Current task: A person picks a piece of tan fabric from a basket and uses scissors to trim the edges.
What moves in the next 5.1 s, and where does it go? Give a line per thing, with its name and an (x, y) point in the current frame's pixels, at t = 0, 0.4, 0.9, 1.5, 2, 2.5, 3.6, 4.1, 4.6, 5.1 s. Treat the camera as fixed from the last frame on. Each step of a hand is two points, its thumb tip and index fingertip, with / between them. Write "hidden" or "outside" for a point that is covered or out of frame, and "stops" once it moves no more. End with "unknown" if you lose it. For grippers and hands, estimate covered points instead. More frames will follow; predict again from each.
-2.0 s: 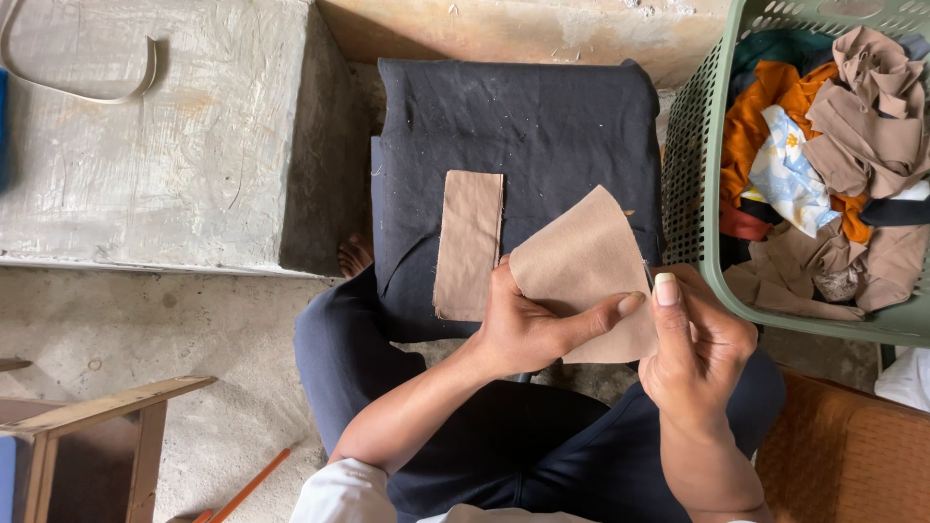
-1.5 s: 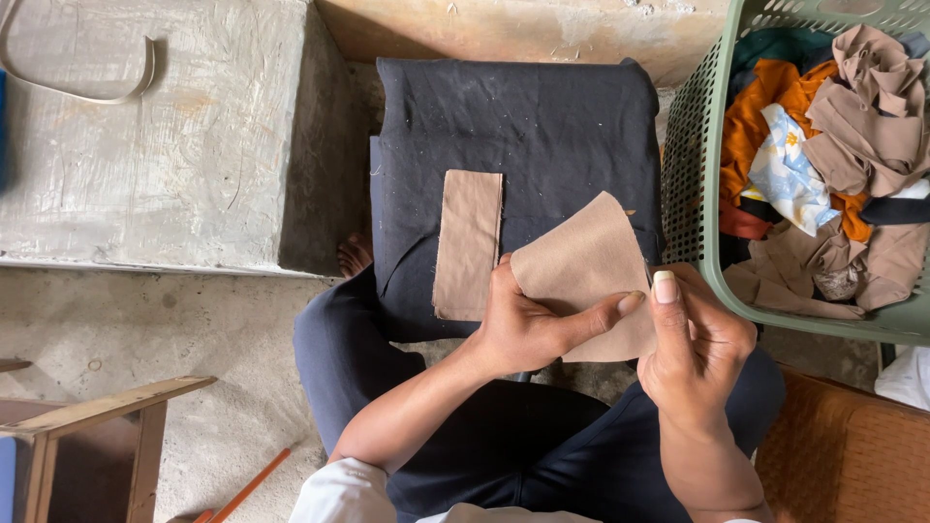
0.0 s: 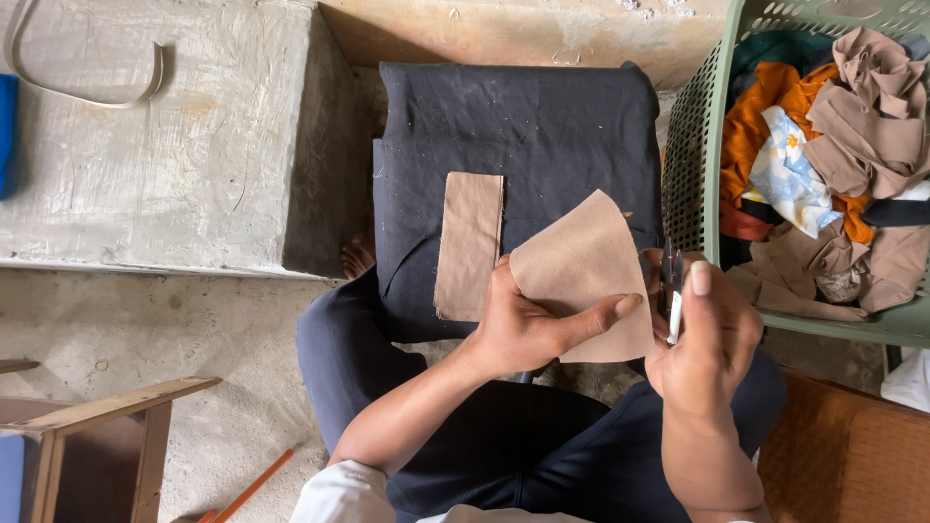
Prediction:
larger tan fabric piece: (589, 272) (587, 280) (562, 253) (547, 239) (555, 231) (548, 269) (536, 280) (491, 270) (532, 282) (551, 279)
small thread snips scissors: (673, 292) (667, 297) (687, 309) (675, 316) (642, 304) (628, 325) (686, 308) (779, 294) (678, 307) (669, 312)
left hand: (644, 302)/(622, 279) (612, 318)/(594, 303) (584, 296)/(563, 297) (559, 271)/(547, 287) (538, 220)/(541, 234) (569, 284)/(546, 259) (559, 295)/(536, 297) (519, 274)/(492, 294) (540, 283)/(506, 311) (539, 292)/(506, 312)
right hand: (688, 269)/(653, 281) (624, 290)/(635, 297) (642, 298)/(647, 311) (596, 326)/(619, 292) (584, 308)/(602, 300) (575, 335)/(587, 327) (639, 287)/(632, 294) (734, 269)/(727, 279) (625, 291)/(624, 283) (608, 291)/(607, 299)

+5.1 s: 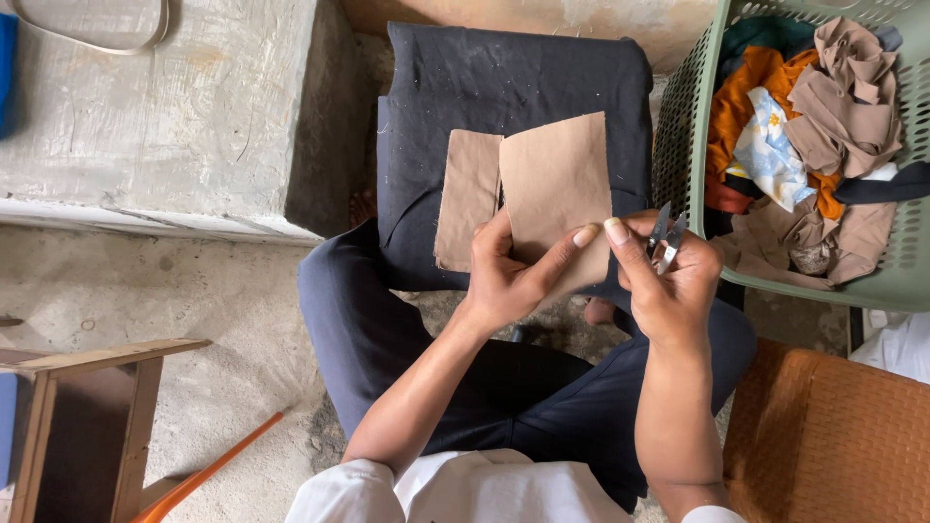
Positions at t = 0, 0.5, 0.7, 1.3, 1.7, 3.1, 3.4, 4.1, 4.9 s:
larger tan fabric piece: (558, 208) (542, 209) (545, 209) (540, 208) (520, 204) (529, 205) (545, 214) (522, 205) (548, 217)
small thread snips scissors: (664, 243) (685, 235) (655, 244) (660, 233) (681, 239) (681, 236) (657, 239) (711, 224) (659, 234)
left hand: (548, 213)/(516, 234) (551, 212)/(520, 228) (556, 214)/(526, 227) (557, 219)/(529, 225) (551, 216)/(524, 216) (561, 222)/(537, 219) (573, 234)/(548, 235) (554, 227)/(531, 228) (576, 237)/(549, 241)
right hand: (609, 224)/(608, 233) (635, 222)/(628, 219) (605, 228)/(605, 226) (613, 222)/(604, 220) (621, 227)/(620, 222) (631, 218)/(625, 205) (602, 220)/(601, 220) (666, 200)/(657, 208) (608, 214)/(607, 214)

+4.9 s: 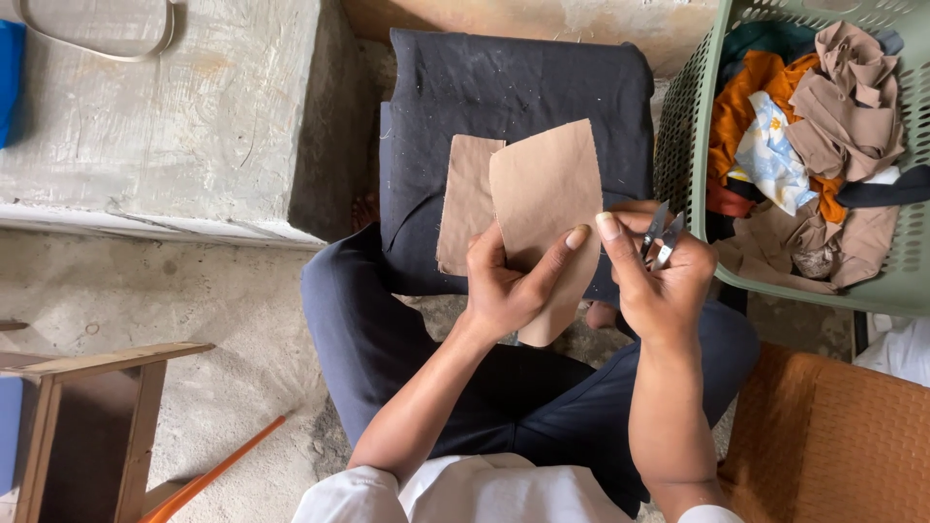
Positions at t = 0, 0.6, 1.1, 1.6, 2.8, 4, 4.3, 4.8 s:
larger tan fabric piece: (549, 222) (554, 225) (533, 214) (530, 213) (531, 217) (556, 228) (538, 209) (525, 222)
small thread snips scissors: (660, 240) (664, 240) (712, 230) (761, 217) (726, 228) (653, 262) (675, 272) (675, 290)
left hand: (576, 243)/(550, 246) (579, 243)/(555, 242) (561, 231)/(539, 234) (559, 223)/(511, 262) (559, 229)/(530, 250) (574, 253)/(565, 217) (582, 252)/(556, 218) (610, 284)/(590, 281)
right hand: (609, 219)/(608, 219) (613, 220)/(610, 232) (666, 203)/(657, 213) (701, 193)/(708, 186) (674, 201)/(665, 211) (584, 258)/(593, 258) (605, 258)/(613, 253) (699, 294)/(664, 260)

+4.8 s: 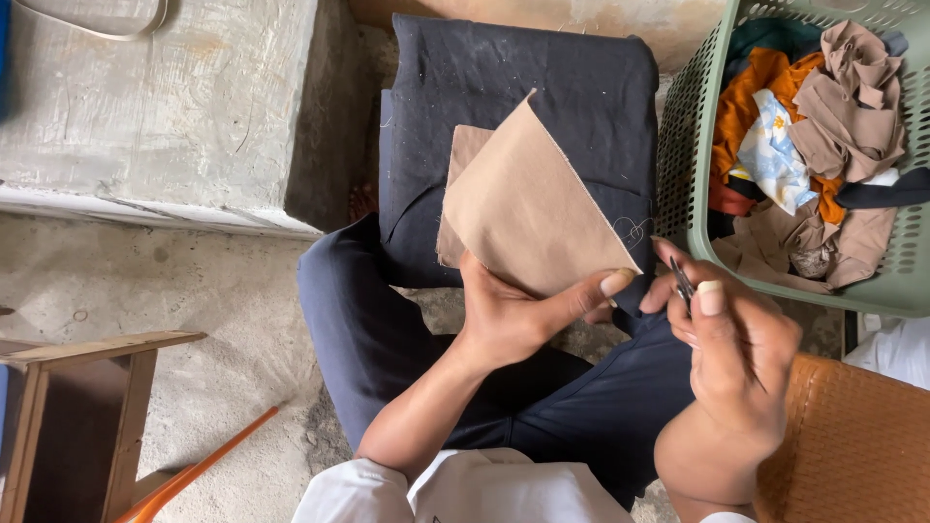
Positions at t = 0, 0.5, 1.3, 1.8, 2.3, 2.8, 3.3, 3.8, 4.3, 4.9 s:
larger tan fabric piece: (535, 215) (547, 230) (544, 233) (549, 234) (550, 234) (551, 233) (553, 233) (551, 232) (553, 234) (566, 211)
left hand: (621, 280)/(600, 277) (644, 298)/(629, 298) (643, 300)/(629, 303) (647, 307)/(635, 309) (647, 307)/(639, 305) (652, 311)/(643, 310) (653, 307)/(639, 309) (651, 308)/(640, 306) (657, 311)/(640, 311) (683, 293)/(670, 287)
right hand: (709, 292)/(672, 257) (705, 303)/(668, 308) (696, 297)/(661, 328) (700, 296)/(699, 367) (702, 295)/(699, 365) (702, 296)/(708, 371) (705, 294)/(697, 363) (702, 294)/(668, 334) (705, 297)/(667, 335) (730, 281)/(689, 326)

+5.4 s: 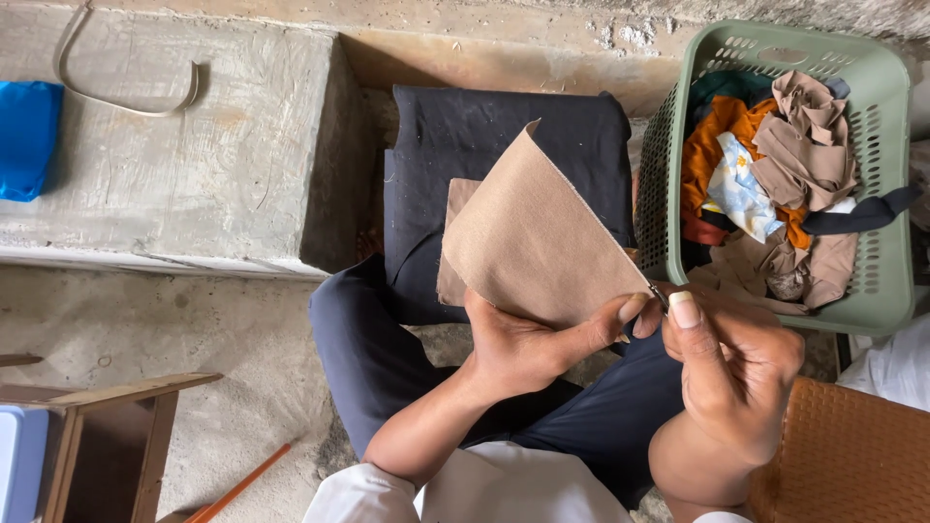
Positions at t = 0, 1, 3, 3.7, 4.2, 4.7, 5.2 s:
larger tan fabric piece: (539, 243) (549, 248) (560, 256) stops
left hand: (636, 309)/(622, 308) (646, 317)/(632, 314) (640, 330)/(627, 301) (557, 311)/(633, 321) (527, 298)/(639, 320) (629, 353)/(630, 313) (630, 350)/(624, 314)
right hand: (689, 299)/(677, 358) (684, 298)/(645, 332) (680, 299)/(683, 364) stops

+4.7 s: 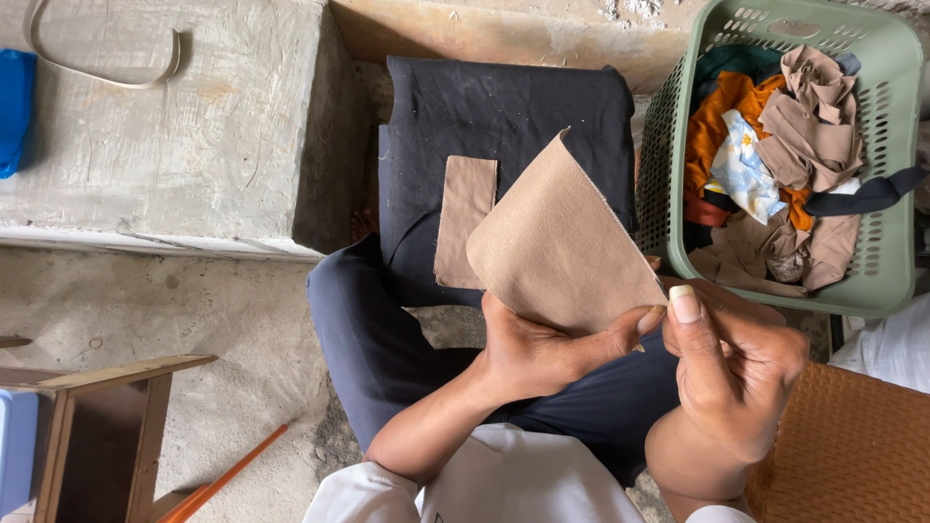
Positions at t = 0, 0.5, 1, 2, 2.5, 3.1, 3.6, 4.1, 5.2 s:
small thread snips scissors: hidden hidden hidden hidden hidden hidden (685, 317) (686, 327) (653, 287)
left hand: (633, 345)/(633, 304) (634, 343)/(628, 305) (647, 326)/(631, 308) (649, 326)/(635, 310) (650, 326)/(635, 308) (544, 292)/(645, 323) (641, 326)/(636, 273) (605, 299)/(583, 273) (616, 298)/(588, 256)
right hand: (691, 293)/(693, 363) (689, 294)/(691, 365) (690, 292)/(691, 364) (690, 293)/(692, 363) (691, 294)/(688, 363) (691, 294)/(690, 364) (647, 299)/(654, 302) (656, 308)/(658, 310) (673, 294)/(672, 272)

